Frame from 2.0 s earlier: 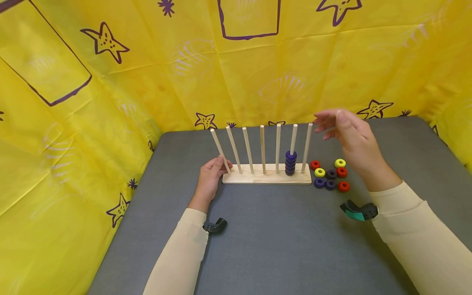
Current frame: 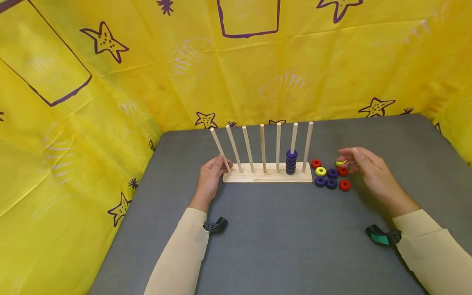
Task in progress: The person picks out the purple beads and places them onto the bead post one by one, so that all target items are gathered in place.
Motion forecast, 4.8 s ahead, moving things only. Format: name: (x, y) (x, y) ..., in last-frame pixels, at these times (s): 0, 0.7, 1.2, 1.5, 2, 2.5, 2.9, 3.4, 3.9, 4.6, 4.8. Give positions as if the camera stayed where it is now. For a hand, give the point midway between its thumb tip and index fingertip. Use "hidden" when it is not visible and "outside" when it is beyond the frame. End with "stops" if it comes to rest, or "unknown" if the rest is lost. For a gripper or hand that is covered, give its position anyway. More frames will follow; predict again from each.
right hand: (344, 153) (341, 159) (335, 165) (332, 172) (331, 174) (329, 177) (328, 176) (329, 174) (329, 172) (332, 169) (332, 168)

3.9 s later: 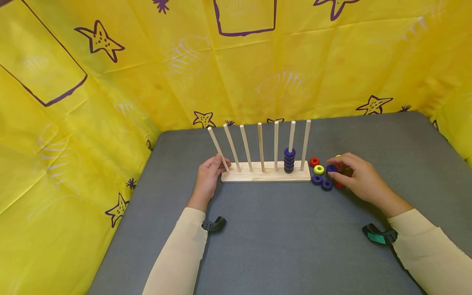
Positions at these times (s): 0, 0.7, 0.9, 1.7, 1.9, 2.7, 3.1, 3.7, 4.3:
purple bead: (332, 169) (334, 165) (335, 164) (333, 162) (333, 161) (330, 148) (322, 137) (309, 127) (302, 122)
right hand: (327, 170) (330, 167) (330, 167) (329, 166) (329, 165) (325, 152) (318, 141) (304, 130) (297, 125)

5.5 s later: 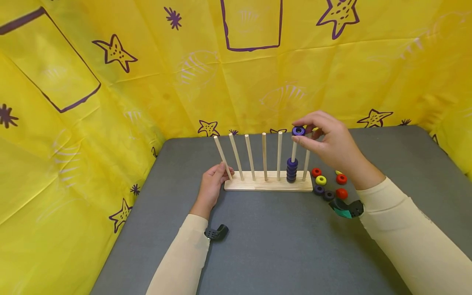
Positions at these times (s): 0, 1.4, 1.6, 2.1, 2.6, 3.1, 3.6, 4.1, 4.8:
purple bead: (299, 131) (293, 157) stops
right hand: (293, 133) (293, 133) (293, 133) (300, 128) (315, 118) (322, 126) (331, 134) (334, 148) (325, 169)

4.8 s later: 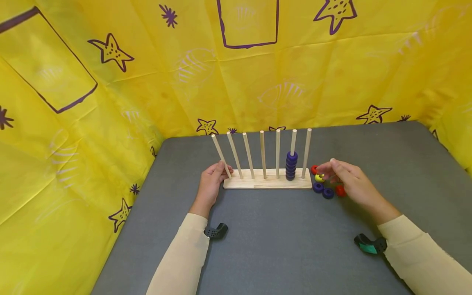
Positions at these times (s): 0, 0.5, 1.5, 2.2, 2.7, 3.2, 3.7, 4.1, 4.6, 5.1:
purple bead: (318, 188) (318, 188) (318, 187) (317, 186) (319, 183) (321, 180) (323, 178) (323, 176) (323, 174) (325, 169)
right hand: (324, 166) (319, 174) (312, 189) (312, 189) (313, 186) (315, 182) (317, 181) (318, 178) (318, 177) (320, 172)

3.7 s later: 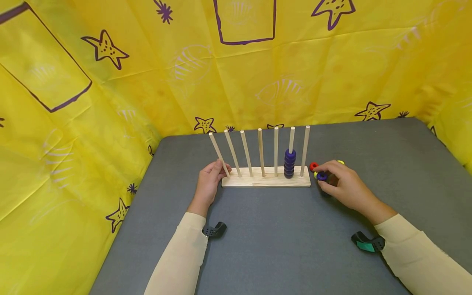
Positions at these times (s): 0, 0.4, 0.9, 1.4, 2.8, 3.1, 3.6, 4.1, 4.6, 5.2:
purple bead: (322, 176) (322, 174) (322, 172) (324, 167) (320, 149) (316, 142) (306, 132) (297, 128) (294, 128) (293, 126)
right hand: (315, 179) (317, 176) (316, 174) (319, 169) (316, 152) (311, 145) (301, 135) (293, 130) (290, 129) (289, 128)

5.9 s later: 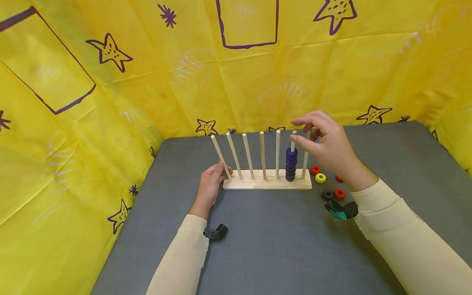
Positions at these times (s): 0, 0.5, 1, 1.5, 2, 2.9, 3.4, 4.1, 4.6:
right hand: (291, 131) (296, 131) (303, 129) (313, 131) (321, 136) (333, 152) (336, 162) (329, 181) (324, 196)

